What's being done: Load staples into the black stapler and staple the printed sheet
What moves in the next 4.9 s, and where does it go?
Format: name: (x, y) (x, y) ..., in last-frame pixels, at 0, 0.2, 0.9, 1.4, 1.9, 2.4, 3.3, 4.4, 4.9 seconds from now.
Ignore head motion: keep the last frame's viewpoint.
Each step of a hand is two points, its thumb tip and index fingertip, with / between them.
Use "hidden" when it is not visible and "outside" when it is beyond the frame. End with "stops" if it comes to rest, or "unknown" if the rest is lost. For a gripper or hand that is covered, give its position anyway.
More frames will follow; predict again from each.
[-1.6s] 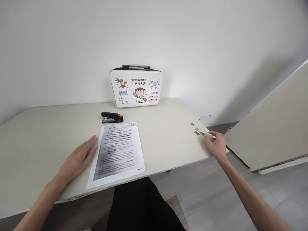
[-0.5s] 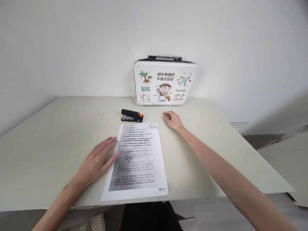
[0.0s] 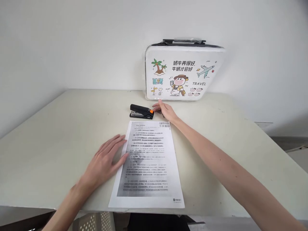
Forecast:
black stapler with orange button: (141, 112) (141, 112) (141, 112) (141, 112) (142, 109) (177, 125) (225, 166) stops
bunch of staple strips: (174, 113) (172, 113) (162, 113) stops
left hand: (128, 157)/(128, 141) (128, 157)/(128, 141) (126, 156)/(127, 141) (124, 146)/(124, 135) (143, 110)/(141, 106) (176, 126)/(171, 119) (199, 171)/(195, 154) (208, 175)/(205, 165) (199, 172)/(192, 166)
right hand: (160, 99)/(153, 109) (160, 99)/(153, 109) (196, 117)/(184, 121) (223, 169)/(213, 164) (226, 167)/(215, 163) (236, 162)/(224, 159) (257, 164)/(237, 162) (254, 166)/(232, 163) (231, 173)/(227, 159)

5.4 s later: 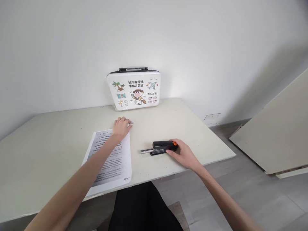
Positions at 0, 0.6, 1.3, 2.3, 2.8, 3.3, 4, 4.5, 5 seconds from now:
printed paper sheet: (109, 159) (109, 159) (109, 159) (109, 159) (109, 159) (109, 159) (109, 159) (108, 163) (112, 195)
silver staple strip: hidden (136, 132) (143, 149) (144, 151) (146, 151) hidden hidden hidden hidden
left hand: (132, 124)/(132, 125) (136, 131)/(135, 134) (145, 150)/(146, 149) (146, 152)/(145, 152) (148, 152)/(147, 152) (146, 160)/(146, 159) (156, 157)/(154, 149) (116, 133)/(113, 134) (129, 148)/(128, 147)
right hand: (168, 150)/(169, 142) (168, 150)/(169, 143) (169, 150)/(170, 143) (169, 151)/(170, 143) (169, 150)/(170, 143) (169, 152)/(168, 146) (169, 153)/(168, 148) stops

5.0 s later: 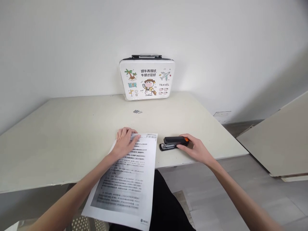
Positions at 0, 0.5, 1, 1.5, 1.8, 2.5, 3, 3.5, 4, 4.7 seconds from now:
black stapler with orange button: (175, 142) (176, 143) (171, 144) (170, 145) (169, 146) (169, 146) (169, 146) (169, 146) (169, 146) hidden
printed paper sheet: (128, 175) (136, 183) (139, 176) (140, 177) (140, 178) (141, 177) (140, 178) (141, 178) (142, 179) (141, 181)
left hand: (139, 136)/(137, 134) (147, 142)/(145, 136) (159, 162)/(166, 152) stops
right hand: (179, 145)/(178, 140) (179, 146)/(179, 141) (167, 132)/(164, 136) (163, 132)/(161, 137) (162, 134)/(162, 138) (163, 135)/(161, 139) (162, 135)/(160, 139) (162, 135)/(160, 138) (162, 135)/(160, 139) (163, 135)/(160, 132)

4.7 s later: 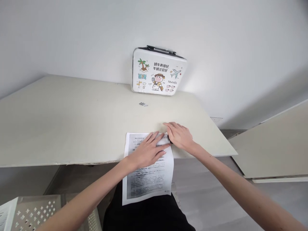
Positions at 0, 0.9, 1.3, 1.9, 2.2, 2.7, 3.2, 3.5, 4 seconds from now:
black stapler with orange button: hidden (190, 129) (199, 125) (198, 131) (197, 130) (165, 131) (160, 132) (161, 132) (162, 133)
printed paper sheet: (148, 167) (143, 154) (167, 140) (193, 126) stops
left hand: (166, 153)/(172, 145) (128, 146)/(132, 133) (155, 141)/(156, 124) (174, 126)/(172, 118) (149, 136)/(150, 125) (143, 136)/(143, 126) (141, 134)/(141, 127) (132, 127)/(131, 125) (133, 124)/(135, 124)
right hand: (169, 128)/(165, 125) (191, 132)/(192, 132) (203, 128)/(200, 128) (204, 134)/(201, 133) (201, 133)/(198, 133) (168, 133)/(169, 131) (174, 127)/(167, 129) (173, 127)/(167, 130) (167, 136)/(167, 132)

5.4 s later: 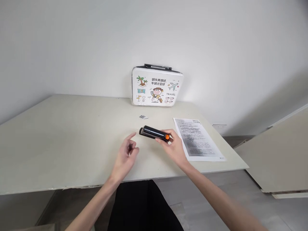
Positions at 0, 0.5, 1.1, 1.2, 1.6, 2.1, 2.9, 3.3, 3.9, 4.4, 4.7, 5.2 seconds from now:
black stapler with orange button: (155, 134) (127, 121) (127, 115) stops
printed paper sheet: (196, 139) (196, 139) (196, 139) (196, 139) (196, 139) (196, 139) (191, 137) (150, 156) (124, 154) (125, 151) (127, 148) (127, 148)
silver staple strip: hidden (111, 154) (140, 146) (149, 146) (212, 133) (216, 134) stops
left hand: (138, 148)/(137, 137) (110, 149)/(111, 144) (134, 143)/(140, 135) (142, 143)/(149, 136) (131, 129)/(132, 125) (125, 119)/(124, 117) (123, 114)/(123, 115) (142, 137)/(140, 131) (110, 137)/(111, 131) (113, 142)/(110, 133) (114, 142)/(112, 133) (113, 142)/(112, 133)
right hand: (157, 139)/(161, 135) (130, 123)/(134, 120) (140, 148)/(138, 147) (150, 146)/(147, 146) (213, 134)/(211, 134) (218, 135)/(216, 132) (198, 147)/(194, 138) (161, 169)/(156, 153) (183, 146)/(180, 143) stops

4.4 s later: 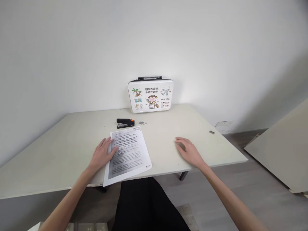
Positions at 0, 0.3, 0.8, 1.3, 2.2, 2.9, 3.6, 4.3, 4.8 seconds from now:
black stapler with orange button: (126, 123) (126, 123) (126, 123) (126, 123) (126, 120) (172, 146) (175, 146) stops
left hand: (117, 147)/(114, 140) (118, 147)/(116, 139) (117, 147)/(116, 139) (118, 147)/(117, 138) (127, 122)/(125, 121) (171, 149)/(169, 145) (169, 150)/(162, 152) (148, 159)/(149, 142) (146, 121)/(147, 119)
right hand: (178, 145)/(175, 144) (178, 145)/(175, 144) (178, 146)/(175, 144) (179, 145)/(175, 144) (179, 144)/(175, 143) (184, 135)/(177, 138) (183, 137)/(177, 139) (178, 147)/(178, 143) (177, 147)/(177, 144)

